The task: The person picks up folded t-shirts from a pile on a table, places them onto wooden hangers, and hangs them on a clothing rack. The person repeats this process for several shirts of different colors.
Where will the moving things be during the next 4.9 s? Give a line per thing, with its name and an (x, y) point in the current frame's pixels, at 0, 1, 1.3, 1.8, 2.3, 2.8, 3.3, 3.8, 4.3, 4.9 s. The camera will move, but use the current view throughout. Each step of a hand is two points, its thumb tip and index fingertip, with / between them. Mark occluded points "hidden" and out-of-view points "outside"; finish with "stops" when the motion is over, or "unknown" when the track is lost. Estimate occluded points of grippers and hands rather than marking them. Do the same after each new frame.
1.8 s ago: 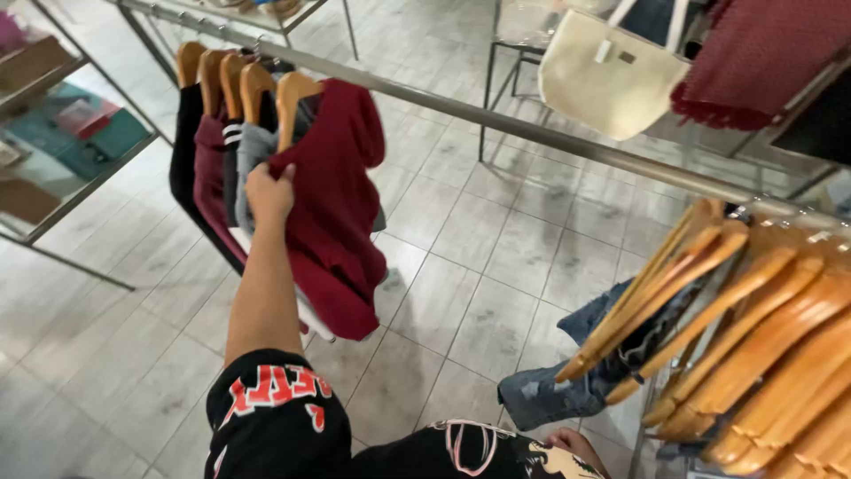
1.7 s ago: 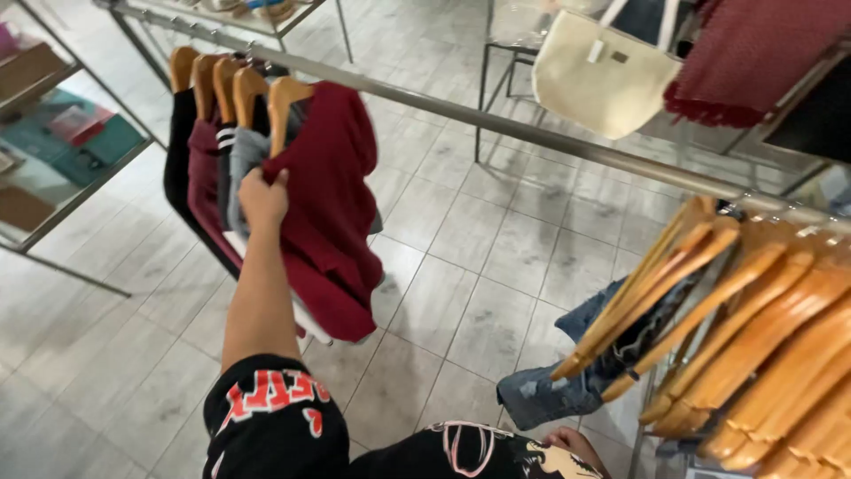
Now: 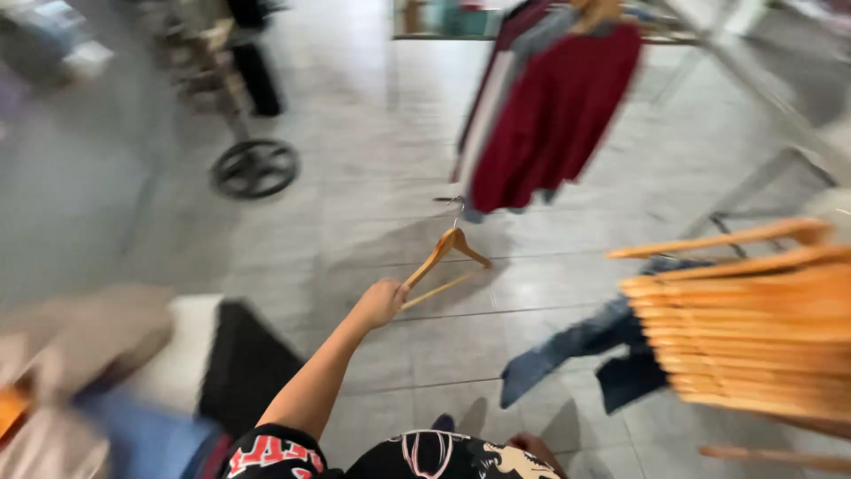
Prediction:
wooden hanger: (449, 253) outside outside outside outside outside outside outside outside outside
left hand: (408, 287)/(404, 303) outside outside outside outside unknown
right hand: (499, 440)/(500, 443) outside outside outside outside outside outside outside outside outside

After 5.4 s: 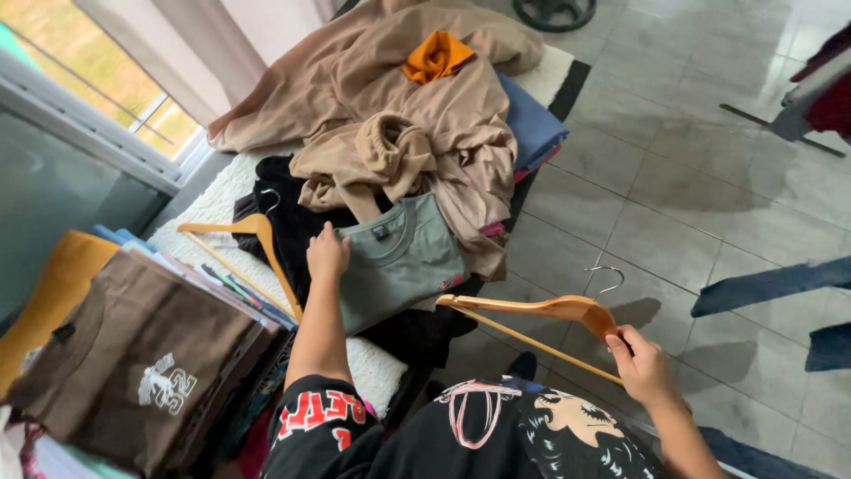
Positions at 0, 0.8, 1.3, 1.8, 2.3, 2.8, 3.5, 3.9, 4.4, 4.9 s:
wooden hanger: (569, 314) (665, 274) outside outside (795, 294) (716, 275) (788, 278) (784, 290) outside outside
gray-green t-shirt: (396, 259) (400, 248) (632, 265) outside outside (738, 338) (661, 262) (690, 258) (680, 222) (706, 236)
left hand: (351, 240)/(328, 224) (456, 256)/(450, 248) (718, 325)/(704, 314) outside outside (807, 303)/(817, 307) (658, 186)/(657, 188) (711, 163)/(711, 171) (736, 147)/(718, 157) (788, 149)/(773, 165)
right hand: (611, 338)/(610, 338) (696, 305)/(675, 314) outside/(800, 345) outside (793, 314)/(770, 298) (711, 321)/(702, 285) (727, 295)/(747, 293) (759, 303)/(755, 291) outside outside/(805, 234)

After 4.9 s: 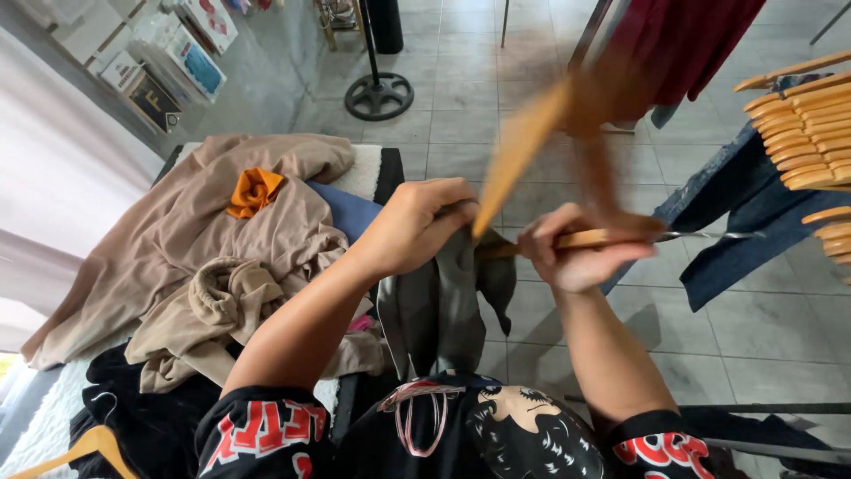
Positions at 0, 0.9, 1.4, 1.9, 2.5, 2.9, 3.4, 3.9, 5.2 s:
wooden hanger: (605, 220) (559, 280) (550, 277) (614, 246) (556, 170) (540, 121) (533, 80) (584, 99) (571, 77)
gray-green t-shirt: (441, 303) (465, 293) (548, 334) (564, 305) (537, 236) (517, 182) (549, 132) (577, 144) (531, 128)
left hand: (472, 206)/(469, 221) (416, 179)/(419, 186) (509, 219)/(502, 219) (520, 244)/(515, 225) (481, 183)/(474, 171) (475, 135)/(469, 129) (482, 113)/(472, 116) (570, 160)/(564, 146) (493, 131)/(491, 126)
right hand: (641, 264)/(539, 255) (585, 277)/(579, 273) (564, 273)/(563, 270) (611, 243)/(609, 230) (633, 215)/(641, 204) (618, 168)/(622, 161) (610, 142)/(610, 138) (570, 120)/(572, 104) (584, 61)/(594, 70)

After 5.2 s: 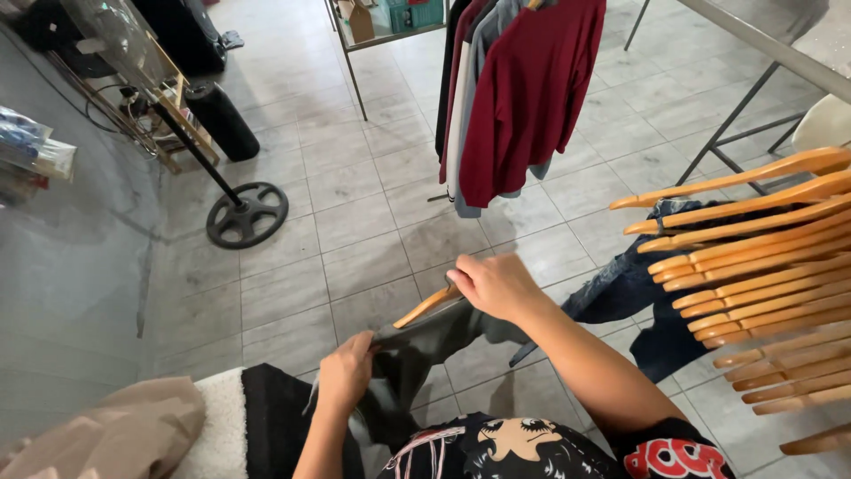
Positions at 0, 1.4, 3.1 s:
wooden hanger: (445, 295) (507, 232) outside
gray-green t-shirt: (419, 357) (487, 310) (549, 81)
left hand: (375, 349)/(370, 342) (437, 309)/(431, 299) (525, 53)/(523, 50)
right hand: (453, 272)/(470, 278) (539, 248)/(538, 220) (591, 342)/(588, 334)

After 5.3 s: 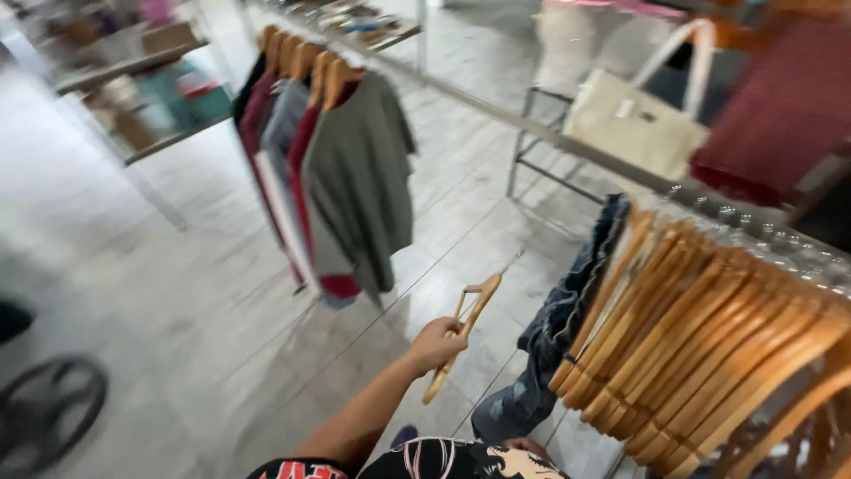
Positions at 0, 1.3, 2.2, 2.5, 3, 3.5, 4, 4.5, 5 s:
wooden hanger: (472, 317) outside outside outside outside outside outside outside outside
left hand: (466, 342)/(464, 334) outside unknown
right hand: (509, 448)/(502, 441) outside outside outside outside outside outside outside outside

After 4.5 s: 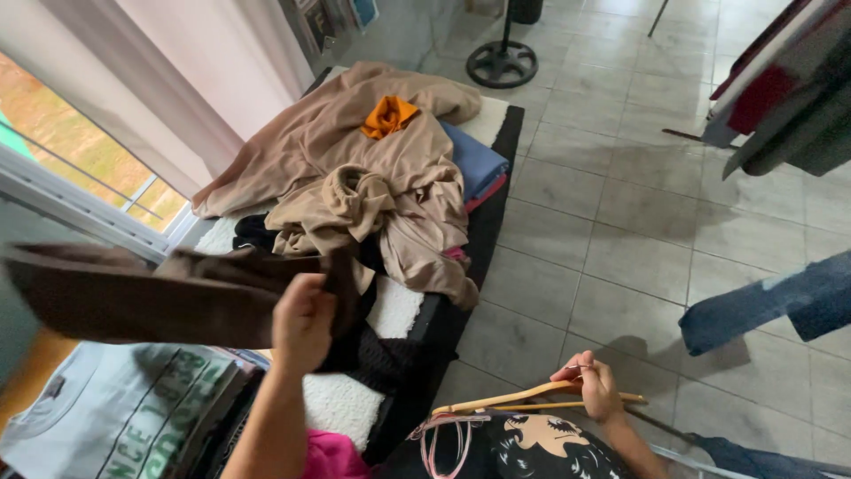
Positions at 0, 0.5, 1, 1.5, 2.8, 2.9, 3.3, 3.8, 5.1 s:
wooden hanger: (552, 392) (721, 390) (723, 365) (724, 271) (702, 189) (708, 188) (714, 188) (716, 184) (716, 129)
brown printed t-shirt: (186, 295) (661, 381) (645, 314) (648, 219) (654, 138) (659, 141) (651, 156) (660, 151) (634, 143)
left hand: (325, 298)/(325, 288) (643, 433)/(676, 431) (604, 283)/(618, 274) (582, 175)/(573, 172) (627, 87)/(642, 71) (623, 85)/(648, 78) (608, 99)/(613, 109) (606, 114)/(632, 80) (600, 112)/(626, 80)
right hand: (582, 355)/(559, 378) (652, 354)/(652, 337) (715, 330)/(699, 334) (766, 230)/(747, 241) (769, 134)/(745, 144) (770, 133)/(746, 145) (769, 131)/(744, 143) (796, 124)/(763, 130) (821, 99)/(780, 100)

